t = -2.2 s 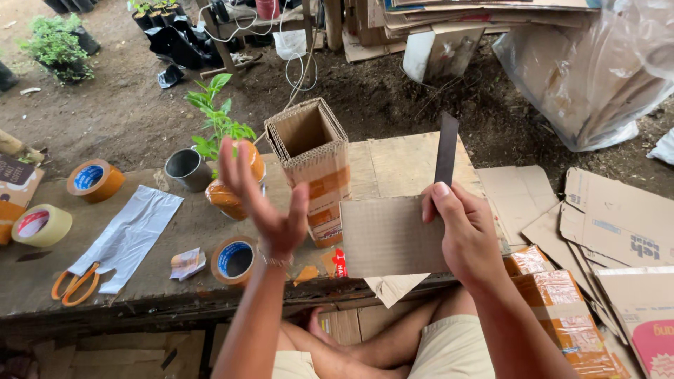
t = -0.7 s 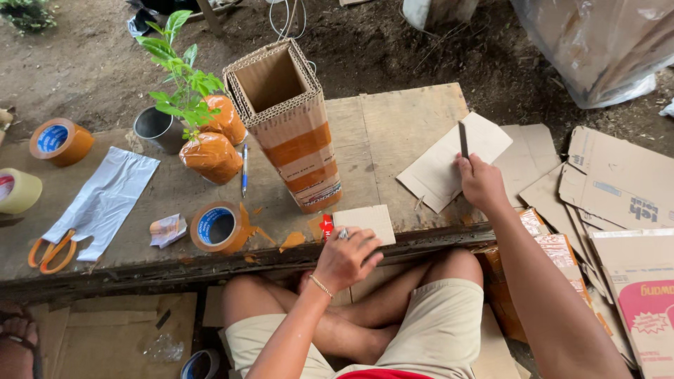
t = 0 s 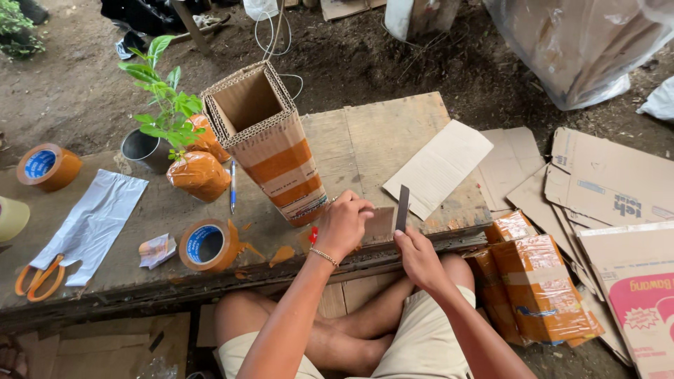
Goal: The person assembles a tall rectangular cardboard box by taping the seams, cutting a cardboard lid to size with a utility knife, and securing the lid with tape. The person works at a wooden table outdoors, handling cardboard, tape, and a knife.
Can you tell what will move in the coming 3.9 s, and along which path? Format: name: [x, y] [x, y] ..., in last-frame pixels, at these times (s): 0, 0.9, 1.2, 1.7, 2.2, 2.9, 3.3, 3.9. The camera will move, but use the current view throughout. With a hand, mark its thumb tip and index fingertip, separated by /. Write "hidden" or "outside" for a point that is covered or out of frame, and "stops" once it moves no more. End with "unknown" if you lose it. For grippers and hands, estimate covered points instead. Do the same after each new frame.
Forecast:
small cardboard lid piece: [379, 225] [375, 205] [375, 204] [375, 204] [375, 206] [382, 207] [381, 214] [377, 212]
utility knife blade: [402, 211] [382, 187] [382, 188] [380, 187] [382, 187] [389, 209] [387, 213] [381, 196]
left hand: [369, 214]/[370, 210] [369, 201]/[368, 197] [370, 200]/[367, 197] [370, 200]/[368, 197] [369, 204]/[369, 202] [379, 211]/[379, 196] [379, 208]/[378, 207] [378, 207]/[377, 206]
right hand: [399, 229]/[398, 243] [384, 209]/[391, 219] [384, 210]/[391, 219] [382, 209]/[390, 217] [383, 211]/[391, 220] [385, 230]/[395, 236] [387, 231]/[396, 243] [385, 221]/[393, 231]

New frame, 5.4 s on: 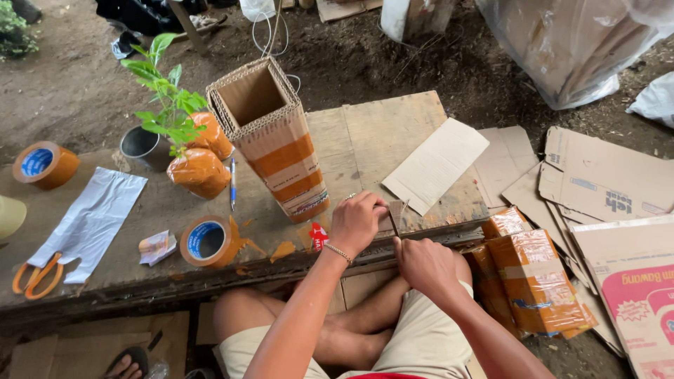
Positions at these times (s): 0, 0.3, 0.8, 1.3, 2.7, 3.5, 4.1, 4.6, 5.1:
small cardboard lid piece: [388, 217] [383, 221] [385, 212] [386, 217] [386, 217] [386, 213] [383, 199] [347, 244] [355, 188]
utility knife blade: [394, 224] [389, 216] hidden hidden hidden hidden [387, 239] [375, 196] hidden
left hand: [382, 209]/[381, 206] [381, 212]/[380, 212] [387, 209]/[384, 204] [385, 206]/[382, 208] [385, 212]/[380, 212] [383, 213]/[379, 209] [384, 201]/[382, 191] [334, 201]/[337, 197] [285, 152]/[173, 101]
right hand: [395, 241]/[410, 261] [391, 230]/[406, 248] [386, 222]/[394, 233] [381, 226]/[390, 242] [387, 234]/[394, 243] [384, 231]/[392, 244] [388, 257]/[401, 273] [379, 213]/[383, 211] [370, 185]/[372, 166]

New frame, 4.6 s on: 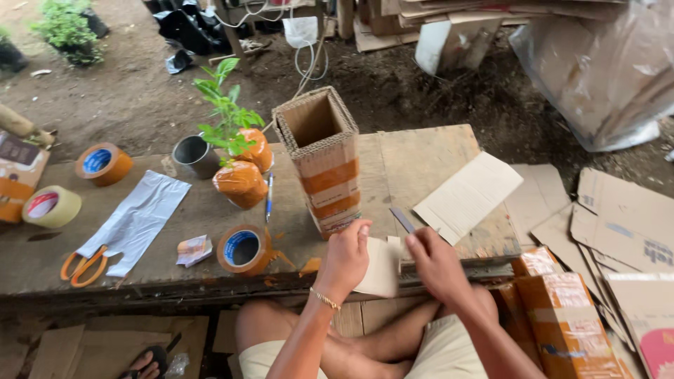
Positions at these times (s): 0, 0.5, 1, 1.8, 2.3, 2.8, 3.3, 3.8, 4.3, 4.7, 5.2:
small cardboard lid piece: [377, 267] [386, 214] [384, 225] [372, 229] [368, 227] [364, 222] [357, 217] [353, 127] [323, 123] [310, 129] [310, 129]
tall taped cardboard box: [323, 165] [323, 165] [371, 222] [368, 228] [369, 230] [367, 227] [371, 222] [358, 172] [338, 170] [331, 173] [331, 173]
left hand: [369, 224]/[370, 220] [333, 174]/[244, 123] [388, 255]/[316, 176] [390, 264]/[330, 195] [389, 265]/[371, 226] [390, 268]/[358, 216] [385, 273]/[322, 173] [358, 150]/[326, 94] [334, 162]/[295, 98] [294, 193]/[273, 129] [283, 256]/[257, 221]
right hand: [409, 240]/[412, 238] [406, 211]/[407, 194] [429, 200]/[437, 168] [412, 209]/[422, 189] [422, 203]/[422, 194] [411, 200]/[409, 177] [407, 211]/[407, 152] [392, 128]/[372, 103] [374, 106]/[344, 102] [403, 166]/[395, 147] [294, 275]/[292, 270]

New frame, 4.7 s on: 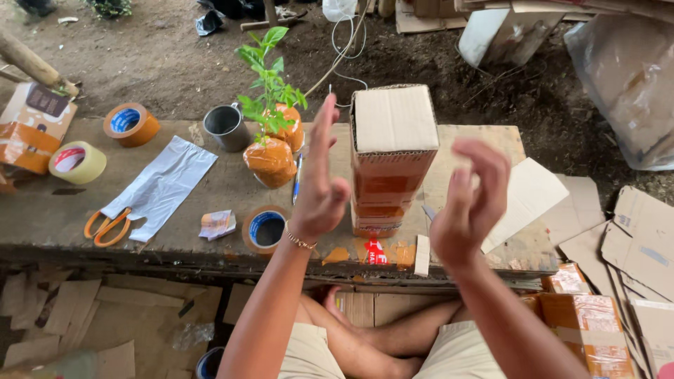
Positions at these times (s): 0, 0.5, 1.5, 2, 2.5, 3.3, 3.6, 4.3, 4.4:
brown tape roll with blue core: [268, 230] [272, 225] [396, 245] [417, 151] [416, 59] [426, 60] [425, 63] [429, 63] [433, 63]
left hand: [341, 183]/[321, 109] [304, 239]/[282, 201] [350, 223]/[358, 205] [349, 139]/[368, 143] [322, 93]/[335, 100] [361, 98]/[367, 111] [356, 99]/[364, 114] [367, 107]/[372, 135] [371, 108]/[374, 140]
right hand: [461, 167]/[453, 144] [316, 261]/[315, 256] [419, 286]/[425, 242] [425, 205]/[414, 105] [396, 91]/[404, 21] [398, 70]/[408, 18] [400, 69]/[409, 24] [405, 64]/[413, 28] [408, 57]/[417, 28]

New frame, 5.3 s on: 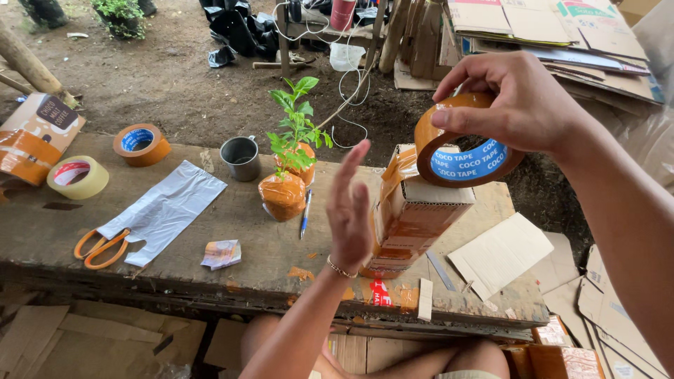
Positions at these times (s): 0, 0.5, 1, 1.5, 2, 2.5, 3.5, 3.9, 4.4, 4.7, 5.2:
small cardboard lid piece: [435, 187] [435, 187] [435, 187] [435, 187] [435, 187] [460, 210] [459, 193] [460, 201] [454, 209] [452, 212] [441, 206]
tall taped cardboard box: [416, 217] [416, 217] [418, 214] [421, 216] [420, 221] [423, 233] [416, 229] [420, 230] [419, 231] [423, 228] [416, 230]
brown tape roll with blue core: [470, 141] [471, 142] [469, 140] [466, 143] [458, 152] [465, 178] [507, 190] [508, 202] [508, 217] [498, 234] [466, 250]
left hand: [362, 189]/[353, 155] [377, 225]/[361, 156] [398, 234]/[374, 152] [423, 226]/[391, 193] [459, 217]/[409, 104] [442, 243]/[433, 134] [458, 248]/[462, 114] [460, 252]/[474, 128] [454, 248]/[466, 133] [453, 247]/[466, 136] [433, 230]/[466, 170]
right hand: [440, 123]/[444, 100] [443, 123]/[445, 84] [439, 119]/[439, 79] [437, 125]/[436, 79] [448, 105]/[434, 82] [462, 135]/[461, 170] [482, 147]/[487, 181] [486, 157]/[486, 190] [488, 178]/[488, 203] [481, 193]/[483, 218] [473, 211]/[463, 230]

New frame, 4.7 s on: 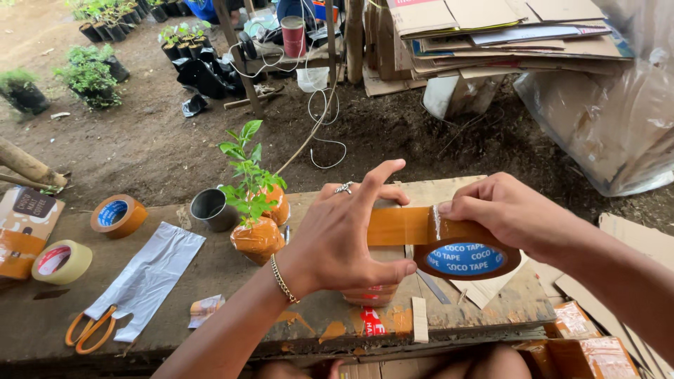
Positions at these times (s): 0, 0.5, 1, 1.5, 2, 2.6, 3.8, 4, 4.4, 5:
small cardboard lid piece: [385, 248] [383, 238] [385, 205] [385, 204] [386, 198] [366, 198] [363, 194] [374, 196] stops
utility knife blade: [433, 286] hidden hidden hidden hidden hidden [418, 276] [416, 269] [418, 262] [424, 242]
tall taped cardboard box: [374, 261] [374, 261] [377, 250] [378, 246] [376, 240] [367, 243] [371, 237] [376, 232] stops
brown tape roll with blue core: [467, 243] [442, 263] [401, 310] [409, 314] [405, 295] [391, 285] [389, 307] [389, 307] [386, 299] [397, 306]
left hand: [410, 274]/[398, 159] [391, 257]/[412, 189] [371, 254]/[410, 212] [378, 244]/[426, 215] [381, 233]/[434, 217] [437, 186]/[390, 175] [451, 248]/[389, 195] [411, 236]/[369, 197] [388, 282]/[365, 262] [384, 274]/[387, 264]
right hand: [438, 205]/[447, 230] [439, 222]/[434, 243] [410, 295]/[391, 279] [415, 296]/[404, 289] [410, 286]/[403, 282] [396, 275]/[390, 274] [420, 281]/[424, 274] [424, 280]/[431, 275] [427, 277]/[435, 271] [453, 258]/[437, 254]

